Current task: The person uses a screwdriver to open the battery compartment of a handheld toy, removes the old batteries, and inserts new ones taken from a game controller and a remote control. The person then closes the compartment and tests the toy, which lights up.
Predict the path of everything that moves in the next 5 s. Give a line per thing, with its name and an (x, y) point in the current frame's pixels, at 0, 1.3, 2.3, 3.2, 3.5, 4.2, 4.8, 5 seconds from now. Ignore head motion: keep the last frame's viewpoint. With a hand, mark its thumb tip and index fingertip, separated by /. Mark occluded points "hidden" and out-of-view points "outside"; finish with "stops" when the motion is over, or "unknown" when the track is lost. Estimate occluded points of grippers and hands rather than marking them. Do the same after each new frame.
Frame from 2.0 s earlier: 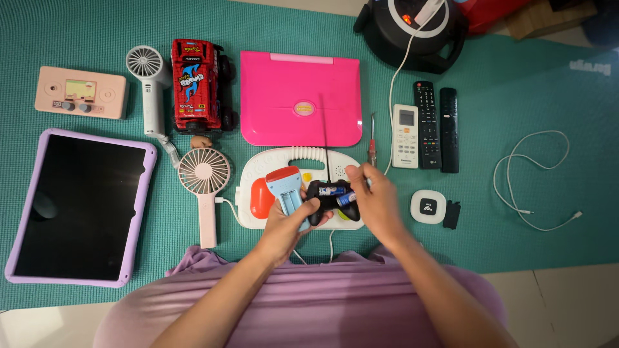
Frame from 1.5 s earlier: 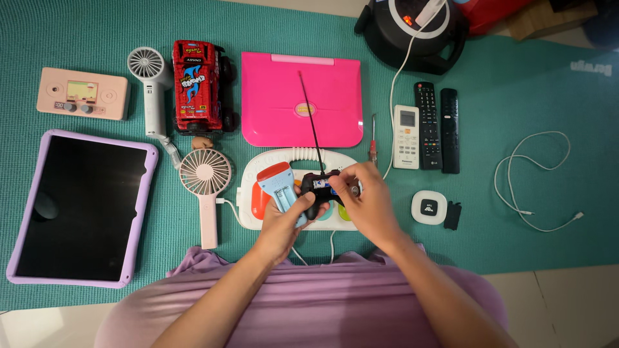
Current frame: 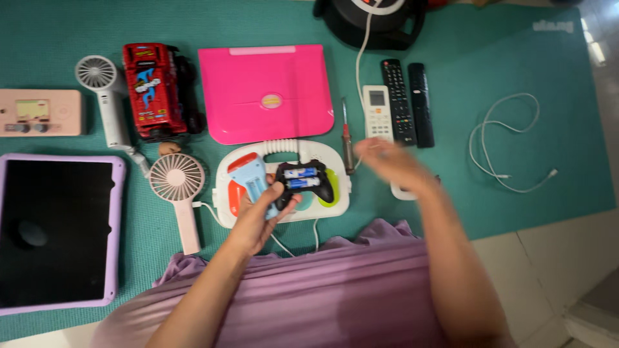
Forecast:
light blue toy scanner with red head: (252, 181) (238, 175) (242, 174) (266, 180) (267, 179) (281, 180) (284, 185) (270, 177)
black game controller with antenna: (304, 182) (277, 167) (286, 182) (379, 182) (385, 181) (374, 181) stops
slim black remote control: (421, 104) (421, 104) (421, 104) (421, 104) (421, 104) (417, 102) (422, 126) (344, 154)
light blue toy battery cover: hidden hidden hidden hidden hidden hidden (447, 186) (394, 217)
left hand: (277, 186)/(273, 183) (268, 176)/(263, 175) (273, 192)/(264, 178) (291, 183)/(285, 183) (291, 184)/(286, 184) (288, 177)/(298, 183) (310, 189)/(303, 188) (299, 189)/(290, 178)
right hand: (365, 155)/(367, 154) (309, 154)/(309, 151) (305, 183)/(303, 178) (357, 181)/(366, 170) (360, 176)/(369, 163) (413, 130)/(429, 123) (435, 152)/(410, 157) (362, 185)/(336, 190)

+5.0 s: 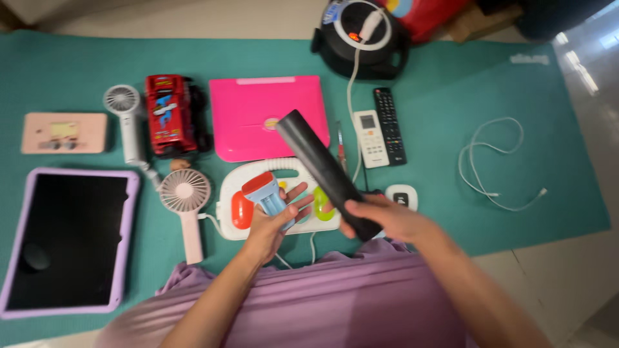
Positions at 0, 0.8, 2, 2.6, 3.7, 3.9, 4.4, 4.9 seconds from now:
light blue toy scanner with red head: (267, 197) (227, 194) (218, 187) (242, 187) (242, 190) (246, 192) (252, 192) (236, 189)
slim black remote control: (328, 174) (236, 177) (228, 176) (247, 182) (248, 182) (251, 185) (259, 184) (246, 186)
rounded black remote battery cover: (358, 217) (280, 219) (416, 184) (415, 189) stops
black and silver battery: hidden hidden (276, 211) (286, 224) (269, 231) (270, 233) (275, 239) (261, 229)
black and silver battery: hidden hidden (270, 215) (279, 227) (264, 231) (264, 234) hidden hidden
left hand: (293, 208)/(286, 199) (267, 195)/(249, 191) (254, 182)/(236, 185) (276, 194)/(257, 187) (255, 186)/(277, 187) (258, 188)/(279, 191) (265, 189)/(282, 190) (247, 185)/(276, 187)
right hand: (349, 204)/(328, 210) (278, 210)/(277, 216) (421, 177)/(436, 172) (307, 234)/(295, 198) (271, 248)/(275, 205) (274, 252)/(277, 210) (279, 250)/(281, 230) (276, 247)/(264, 242)

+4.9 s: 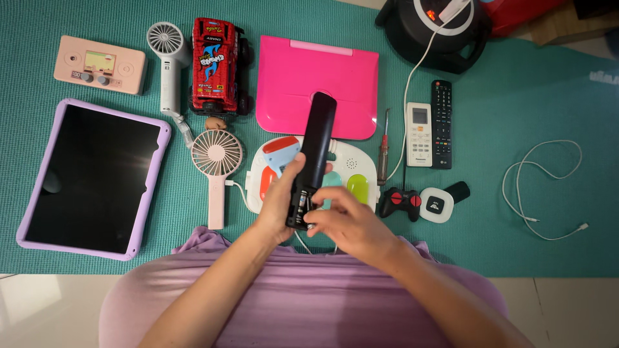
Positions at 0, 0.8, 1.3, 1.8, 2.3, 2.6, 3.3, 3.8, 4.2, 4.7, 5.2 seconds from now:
light blue toy scanner with red head: (282, 157) (284, 161) (284, 166) (286, 167) (381, 168) (461, 165) (424, 157) (334, 181) (312, 179) (310, 176) (307, 173)
slim black remote control: (311, 160) (314, 161) (312, 161) (312, 161) (401, 139) (477, 141) (463, 138) (472, 139) stops
light blue toy battery cover: hidden hidden hidden hidden (419, 217) (472, 209) hidden hidden hidden hidden hidden
black and silver battery: (303, 205) (308, 213) (324, 203) (329, 195) hidden hidden hidden (358, 199) (324, 191) (312, 198) (310, 189)
black and silver battery: hidden hidden (311, 211) (320, 202) hidden hidden hidden (375, 183) hidden hidden hidden
left hand: (297, 155)/(324, 163) (301, 159)/(317, 160) (302, 163)/(311, 162) (304, 162)/(315, 161) (387, 178)/(374, 165) (462, 174)/(451, 156) (425, 136)/(435, 160) (324, 168)/(348, 180) (303, 166)/(331, 182) (291, 169)/(324, 174) (285, 167)/(323, 169)
right hand: (317, 228)/(307, 221) (314, 228)/(314, 197) (314, 228)/(316, 201) (319, 205)/(323, 195) (394, 179)/(383, 177) (465, 174)/(453, 167) (478, 130)/(476, 144) (360, 187)/(360, 179) (325, 194)/(327, 181) (320, 196)/(314, 178) (319, 199)/(319, 179)

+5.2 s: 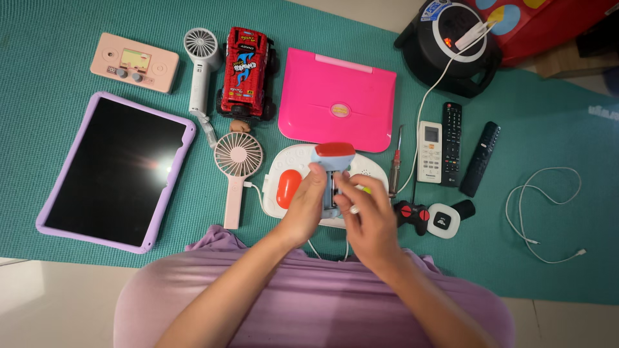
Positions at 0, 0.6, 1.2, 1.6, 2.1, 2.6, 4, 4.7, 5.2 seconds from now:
light blue toy scanner with red head: (332, 176) (330, 181) (334, 181) (339, 181) (348, 184) (338, 189) (336, 177) (334, 183) (330, 187)
light blue toy battery cover: hidden (384, 235) (376, 222) (371, 214) (371, 205) (372, 198) (356, 184) (347, 190) (339, 194)
black and silver battery: (335, 191) (333, 193) (338, 188) (340, 193) (341, 197) (341, 202) (349, 192) hidden hidden
black and silver battery: hidden (371, 184) (333, 194) (334, 194) (346, 201) (334, 203) (346, 196) hidden hidden
left hand: (314, 169)/(345, 174) (307, 167)/(345, 181) (312, 171)/(348, 185) (319, 177)/(350, 187) (335, 187)/(354, 188) (338, 193)/(347, 190) (339, 187)/(338, 162) (344, 196)/(347, 169) (340, 193)/(343, 178)
right hand: (342, 201)/(344, 182) (370, 188)/(363, 176) (338, 214)/(339, 205) (336, 214)/(339, 206) (338, 217)/(361, 203) (379, 197)/(369, 182) (378, 190)/(378, 194) (365, 200)/(367, 205) (356, 199)/(353, 195)

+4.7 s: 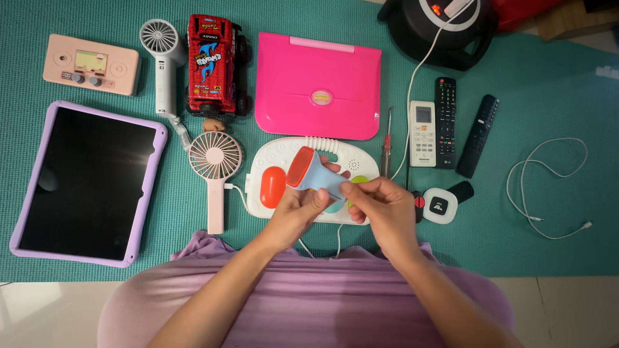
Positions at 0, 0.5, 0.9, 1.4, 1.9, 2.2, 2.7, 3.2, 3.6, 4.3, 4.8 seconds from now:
light blue toy scanner with red head: (314, 175) (311, 179) (310, 177) (325, 175) (337, 183) stops
left hand: (323, 191)/(327, 160) (321, 185)/(325, 168) (321, 184)/(326, 166) (318, 183)/(322, 178) (332, 198)/(336, 181) stops
right hand: (349, 190)/(353, 195) (340, 191)/(338, 185) (338, 195)/(329, 185) (329, 202)/(346, 188) (345, 184)/(338, 175) (343, 186)/(337, 177) (343, 189)/(336, 173) (343, 190)/(336, 175) (341, 187)/(334, 176) (340, 187)/(334, 174) (345, 185)/(337, 174)

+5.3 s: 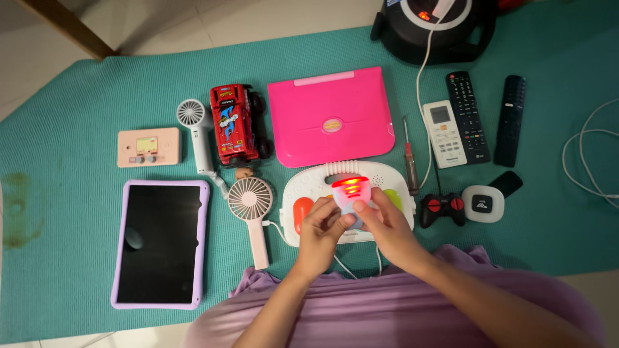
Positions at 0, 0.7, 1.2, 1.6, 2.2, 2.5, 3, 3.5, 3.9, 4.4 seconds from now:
light blue toy scanner with red head: (352, 198) (348, 191) (339, 196) (338, 196) (355, 201) (353, 203) (349, 200) (327, 210) (329, 208) (333, 212)
light blue toy battery cover: hidden hidden (342, 206) (342, 206) hidden hidden hidden (330, 219) (330, 217) (334, 221)
left hand: (353, 217)/(353, 201) (341, 206)/(341, 184) (324, 200)/(348, 199) (327, 201)/(338, 189) (353, 217)/(335, 195) (352, 214)/(345, 195) (345, 209)/(340, 188) (302, 197)/(338, 184) (303, 195)/(341, 188) (312, 201)/(343, 195)
right hand: (360, 205)/(351, 192) (357, 214)/(354, 191) (346, 233)/(349, 197) (349, 233)/(348, 194) (369, 207)/(352, 186) (365, 208)/(349, 192) (365, 209)/(346, 192) (339, 245)/(331, 215) (341, 247)/(339, 230) (346, 248)/(342, 229)

